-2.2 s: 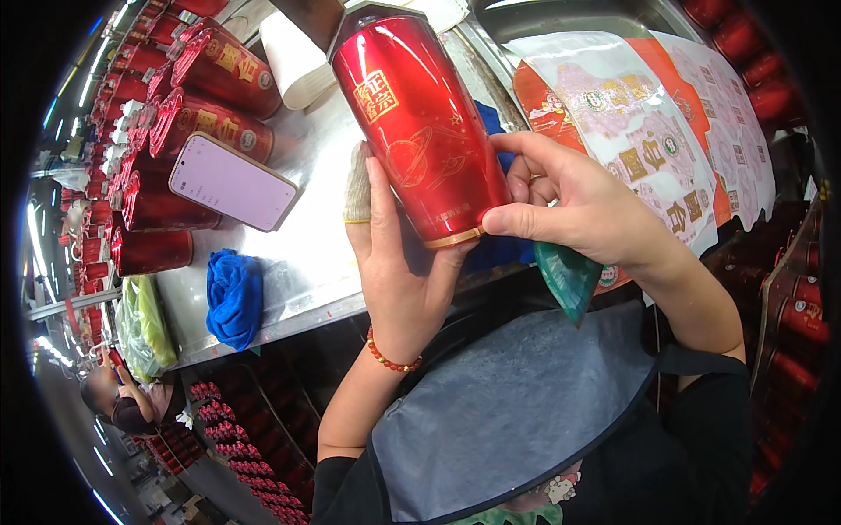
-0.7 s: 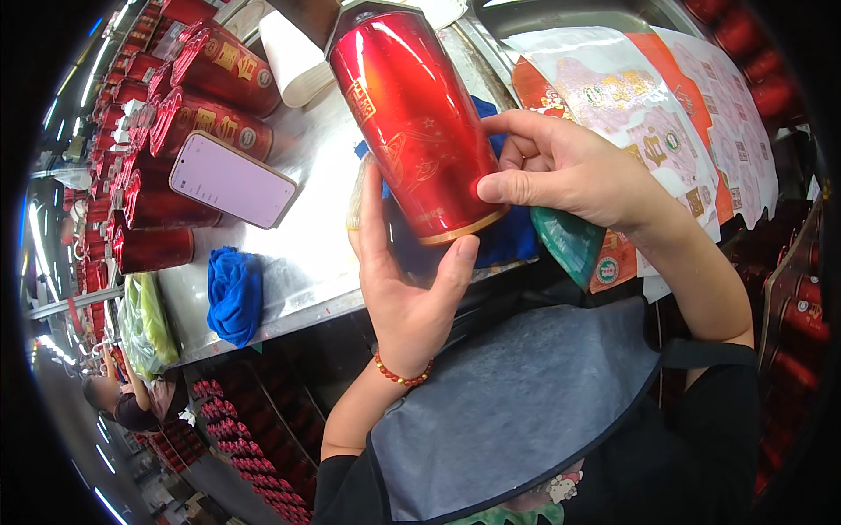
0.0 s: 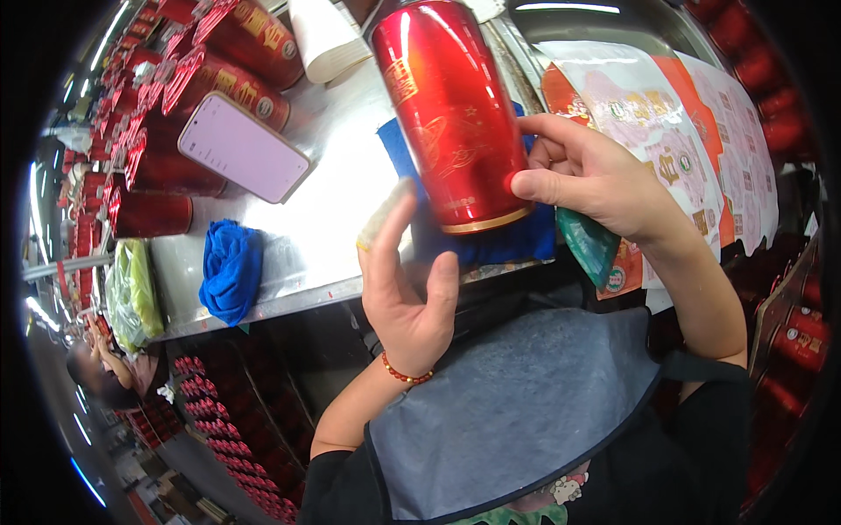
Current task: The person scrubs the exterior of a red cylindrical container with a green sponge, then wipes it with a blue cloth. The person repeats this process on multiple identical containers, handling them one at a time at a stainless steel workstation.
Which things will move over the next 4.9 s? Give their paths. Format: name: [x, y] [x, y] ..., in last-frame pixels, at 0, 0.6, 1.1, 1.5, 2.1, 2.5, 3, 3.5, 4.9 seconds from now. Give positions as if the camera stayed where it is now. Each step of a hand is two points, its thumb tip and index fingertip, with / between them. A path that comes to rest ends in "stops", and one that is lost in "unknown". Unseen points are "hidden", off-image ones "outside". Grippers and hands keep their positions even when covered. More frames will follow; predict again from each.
red bottle with gold base band: [449, 115] [475, 111] [477, 108] [470, 109] [458, 111] [454, 111] [455, 110] [455, 112] [448, 113]
green scraper: [589, 245] [604, 235] [606, 238] [585, 118] [558, 87] [562, 76] [548, 71] [543, 78] [527, 101]
left hand: [461, 257]/[403, 192] [486, 271]/[510, 250] [498, 269]/[524, 253] [483, 271]/[499, 248] [470, 274]/[480, 242] [486, 269]/[503, 238] [475, 273]/[481, 239] [471, 276]/[473, 242] [498, 269]/[507, 239]
right hand: [511, 185]/[504, 135] [533, 171]/[515, 130] [536, 174]/[518, 130] [494, 79]/[480, 81] [467, 55]/[464, 68] [455, 57]/[465, 65] [450, 53]/[471, 61] [446, 54]/[454, 68] [411, 74]/[462, 69]

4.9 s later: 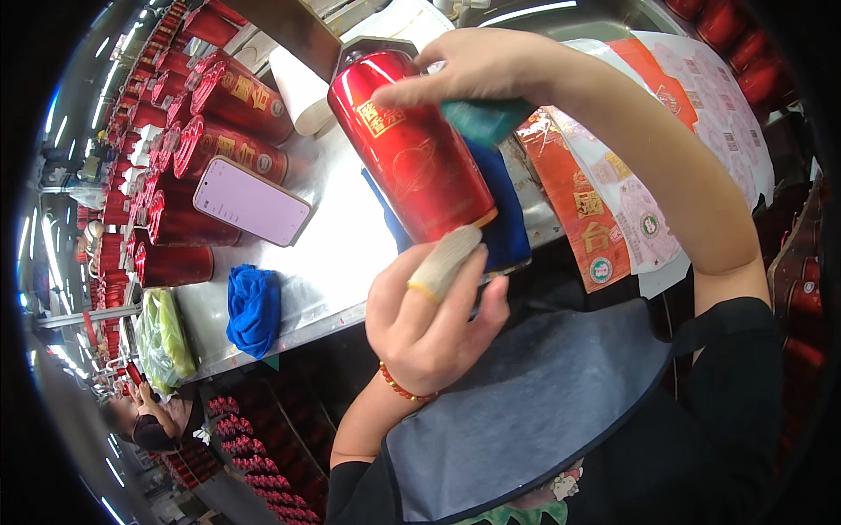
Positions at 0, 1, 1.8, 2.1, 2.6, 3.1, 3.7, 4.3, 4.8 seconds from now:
red bottle with gold base band: [413, 147] [425, 144] [419, 143] [431, 139] [410, 138] [360, 200] hidden hidden hidden
green scraper: [486, 119] [528, 114] [526, 92] [522, 96] [483, 141] [432, 106] hidden hidden hidden
left hand: [478, 277]/[479, 248] [447, 261]/[406, 227] [457, 238]/[427, 180] [445, 262]/[420, 226] [496, 256]/[514, 229] [312, 266]/[295, 221] [543, 464]/[666, 343] [535, 401]/[606, 306] [378, 284]/[373, 270]
right hand: [374, 120]/[429, 101] [432, 82]/[436, 106] [408, 63]/[449, 103] [430, 61]/[442, 99] [363, 125]/[415, 106] [345, 82]/[375, 108] unknown

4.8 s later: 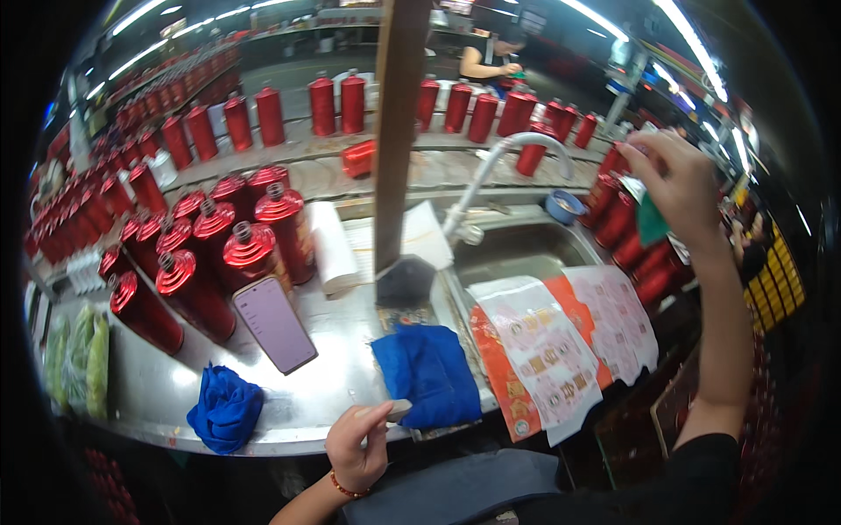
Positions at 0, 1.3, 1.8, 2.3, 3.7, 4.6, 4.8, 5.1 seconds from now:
red bottle: hidden [201, 122] [239, 136] [264, 145] [428, 353] [434, 343] [438, 342] [442, 341]
green scraper: [652, 220] [489, 220] [608, 360] [579, 342] [581, 299] [556, 285] [542, 280] [534, 264]
gold-lettered decal: [532, 323] [532, 323] [532, 323] [532, 323] [540, 304] [535, 301] [530, 290] [523, 260]
left hand: [382, 419]/[391, 407] [233, 141]/[211, 117] [251, 130]/[237, 109] [243, 105]/[240, 98] [423, 295]/[421, 299] [424, 287]/[423, 290] [420, 299]/[420, 293] [437, 301]/[430, 292]
right hand: [629, 150]/[632, 140] [451, 191]/[453, 177] [587, 324]/[587, 319] [553, 322]/[562, 291] [551, 290]/[554, 287] [529, 285]/[542, 282] [522, 276]/[525, 273] [524, 252]/[524, 248]

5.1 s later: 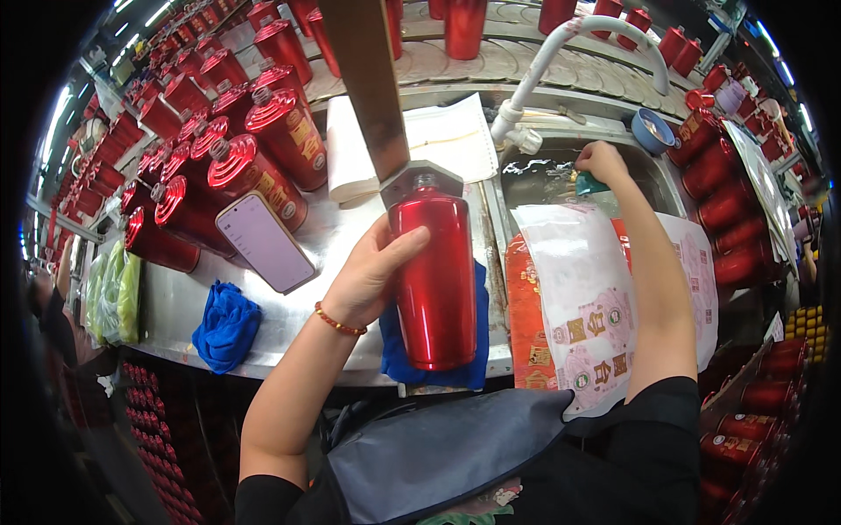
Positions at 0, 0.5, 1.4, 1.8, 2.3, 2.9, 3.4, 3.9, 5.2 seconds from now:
green scraper: [590, 184] [614, 240] [497, 276] [487, 268] [486, 267] [538, 357] [527, 372] [529, 369] [523, 375]
gold-lettered decal: [574, 177] [546, 196] [439, 274] [437, 273] [436, 273] [451, 272] [449, 270] [448, 269] [441, 273]
left hand: [424, 228]/[431, 211] [424, 235]/[419, 209] [452, 326]/[399, 244] [456, 321]/[406, 239] [445, 309]/[407, 236] [417, 309]/[400, 260] [430, 317]/[406, 259] [418, 291]/[421, 253] [403, 218]/[394, 198]
right hand: [579, 167]/[580, 162] [592, 173]/[587, 166] [457, 220]/[446, 216] [447, 213]/[441, 205] [443, 211]/[436, 202] [485, 310]/[485, 250] [469, 339]/[476, 264] [473, 338]/[479, 266] [467, 339]/[472, 269]

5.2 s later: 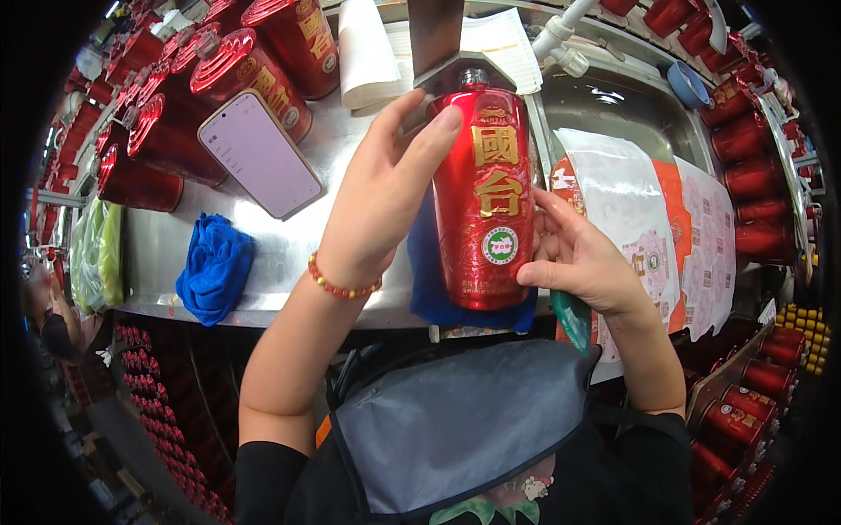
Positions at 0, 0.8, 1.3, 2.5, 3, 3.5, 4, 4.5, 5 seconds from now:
green scraper: [572, 319] [562, 322] [562, 320] [571, 314] [563, 319] [569, 307] [569, 213] [548, 234] [583, 205]
gold-lettered decal: [497, 188] [484, 188] [485, 189] [486, 188] [483, 186] [482, 187] [480, 184] stops
left hand: [452, 115]/[426, 102] [487, 89]/[457, 89] [473, 89]/[454, 94] [440, 219]/[433, 173] [441, 227]/[434, 177] [438, 228]/[428, 178] [449, 229]/[439, 173] [443, 227]/[429, 173] [447, 242]/[428, 174]
right hand: [515, 273]/[511, 192] [506, 275]/[503, 194] [509, 268]/[508, 195] [520, 251]/[512, 195] [508, 270]/[506, 202] [524, 233]/[508, 196] [593, 189]/[560, 169] [557, 235]/[554, 206] [574, 216]/[571, 182]

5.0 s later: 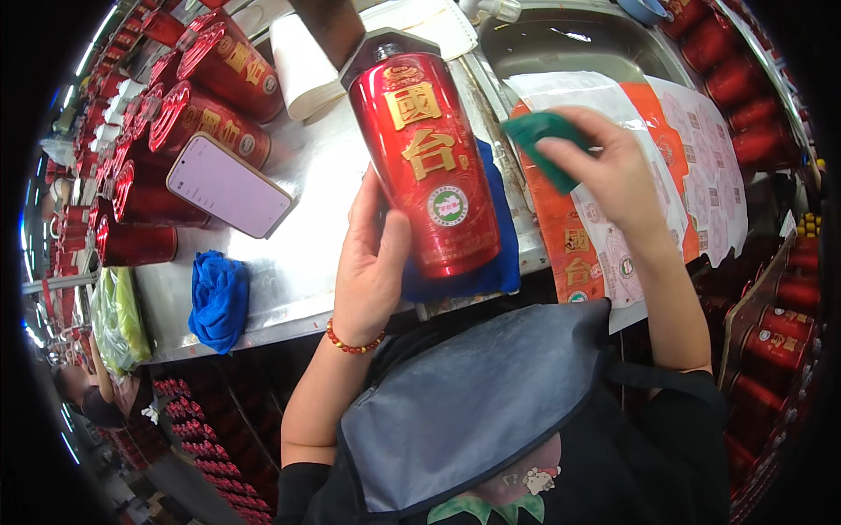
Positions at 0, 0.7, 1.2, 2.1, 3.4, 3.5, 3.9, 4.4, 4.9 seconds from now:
red bottle: [426, 163] [433, 161] [435, 160] [438, 160] [440, 159] [443, 161] [446, 169] stops
green scraper: [547, 144] [583, 227] [565, 197] [468, 299] [489, 127] [504, 49] [458, 29] [427, 134] [501, 133]
gold-lettered decal: [428, 148] [462, 140] [464, 138] [474, 133] [465, 106] [474, 144] [467, 160] [463, 177] [452, 176]
left hand: [410, 217]/[385, 157] [478, 274]/[378, 151] [473, 271]/[381, 159] [478, 254]/[376, 150] [473, 256]/[383, 159] [470, 259]/[386, 161] [472, 269]/[397, 159] [473, 276]/[400, 165] [471, 273]/[406, 161]
right hand: [539, 157]/[529, 125] [564, 246]/[569, 215] [558, 210]/[560, 180] [524, 274]/[468, 258] [501, 148]/[481, 111] [492, 71]/[489, 44] [460, 64]/[452, 32] [483, 130]/[441, 117] [509, 127]/[511, 106]

